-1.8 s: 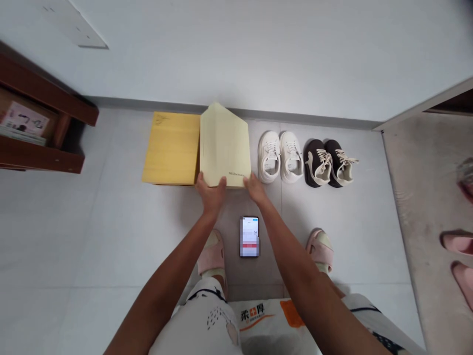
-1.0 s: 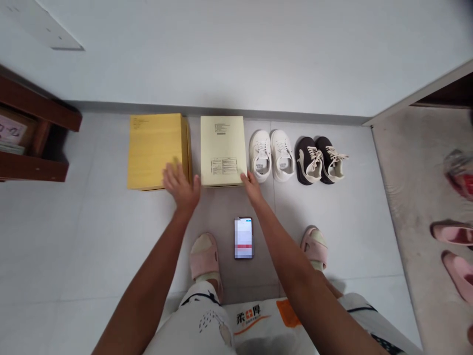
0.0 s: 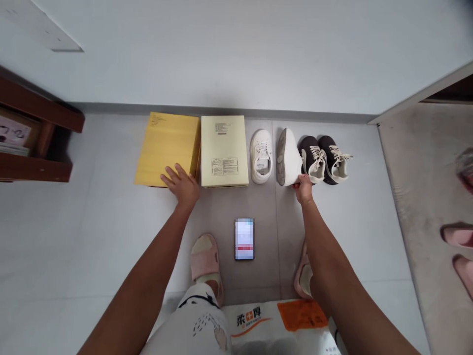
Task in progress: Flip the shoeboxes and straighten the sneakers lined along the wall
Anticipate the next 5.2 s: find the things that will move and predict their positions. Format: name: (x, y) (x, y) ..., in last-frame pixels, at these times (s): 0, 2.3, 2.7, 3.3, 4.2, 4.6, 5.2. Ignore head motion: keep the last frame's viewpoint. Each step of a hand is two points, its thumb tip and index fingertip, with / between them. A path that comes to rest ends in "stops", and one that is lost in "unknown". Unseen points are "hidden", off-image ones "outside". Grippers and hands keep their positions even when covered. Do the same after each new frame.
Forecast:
yellow shoebox: (169, 150) (165, 150) (165, 150) (165, 150) (166, 150) (167, 151) (160, 151)
left hand: (191, 176)/(175, 167) (185, 196)/(168, 185) (168, 205)/(150, 195) (135, 185)/(121, 183) (143, 163)/(151, 164) (143, 162)/(154, 164) unknown
right hand: (299, 174)/(299, 178) (340, 179)/(339, 183) (348, 185)/(351, 182) (193, 199)/(196, 192) (176, 164)/(192, 160) unknown

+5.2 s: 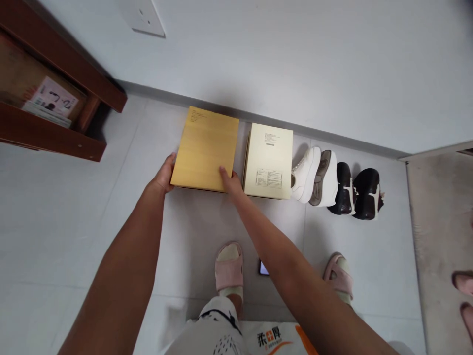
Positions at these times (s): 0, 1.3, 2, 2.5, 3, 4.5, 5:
cream shoebox: (268, 161) (268, 161) (268, 161) (268, 161) (268, 161) (269, 161) (262, 153)
right hand: (219, 167)/(222, 169) (214, 168)/(227, 152) (225, 167)/(229, 157) unknown

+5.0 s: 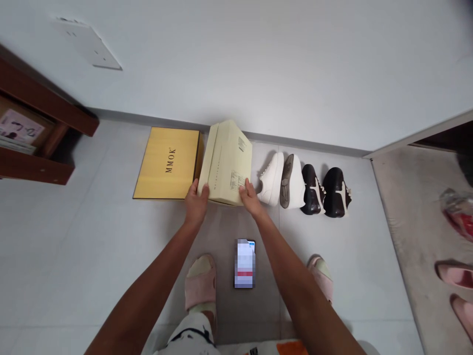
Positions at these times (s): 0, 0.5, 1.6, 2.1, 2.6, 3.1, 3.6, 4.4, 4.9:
left hand: (208, 185)/(201, 177) (220, 186)/(214, 179) (213, 185)/(210, 182) (214, 191)/(200, 184) (238, 198)/(226, 179) (269, 204)/(263, 195) (273, 198)/(270, 194) (272, 196)/(271, 191) (323, 220)/(327, 217)
right hand: (239, 185)/(245, 179) (241, 185)/(246, 175) (259, 184)/(257, 177) (244, 189)/(242, 183) (283, 190)/(280, 187) (286, 208)/(294, 196) (289, 197)/(293, 192) (281, 197)/(284, 194) (340, 207)/(345, 205)

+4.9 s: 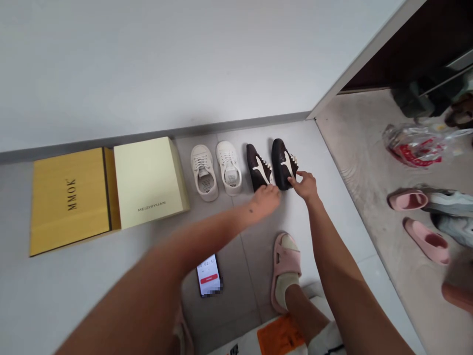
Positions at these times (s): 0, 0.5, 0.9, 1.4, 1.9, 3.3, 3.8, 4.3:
yellow shoebox: (74, 198) (74, 198) (74, 198) (74, 198) (74, 198) (2, 200) (64, 211) (47, 218)
black sneaker with white laces: (259, 168) (255, 165) (255, 163) (251, 161) (252, 166) stops
black sneaker with white laces: (284, 164) (277, 161) (275, 154) (272, 157) (273, 161) stops
left hand: (270, 199)/(275, 195) (266, 190)/(267, 187) (263, 185)/(264, 184) (262, 181)/(262, 180) (238, 202)/(240, 200) (53, 242)/outside (124, 246)/(121, 231) (122, 218)/(132, 209)
right hand: (289, 179)/(295, 175) (277, 185)/(283, 180) (276, 178)/(278, 173) (275, 177)/(274, 174) (257, 177)/(258, 171) (105, 240)/(120, 230) (180, 219)/(187, 220) (176, 206)/(181, 210)

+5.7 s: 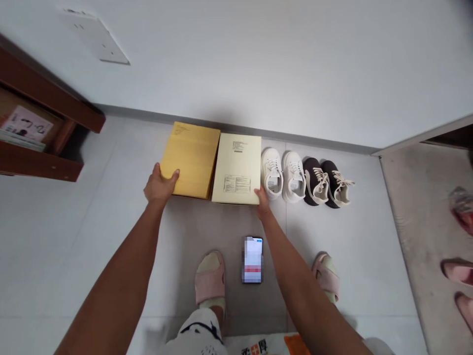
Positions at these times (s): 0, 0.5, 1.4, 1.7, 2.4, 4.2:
left hand: (179, 174)/(157, 165) (177, 178)/(154, 173) (163, 178)/(142, 173) (200, 182)/(190, 167) (248, 207)/(251, 196) (222, 213)/(221, 212)

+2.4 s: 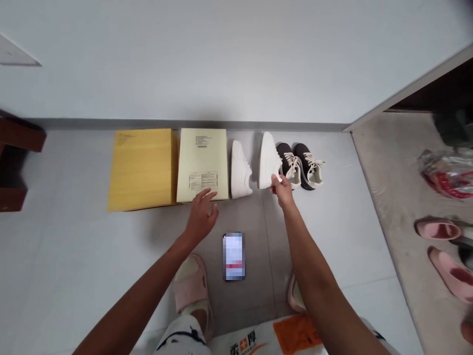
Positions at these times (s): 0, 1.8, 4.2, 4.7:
white sneaker: (268, 162) (262, 170) stops
left hand: (213, 208)/(217, 196) (181, 221)/(184, 219) (112, 184)/(130, 184) unknown
right hand: (270, 175)/(270, 180) (280, 200)/(281, 196) unknown

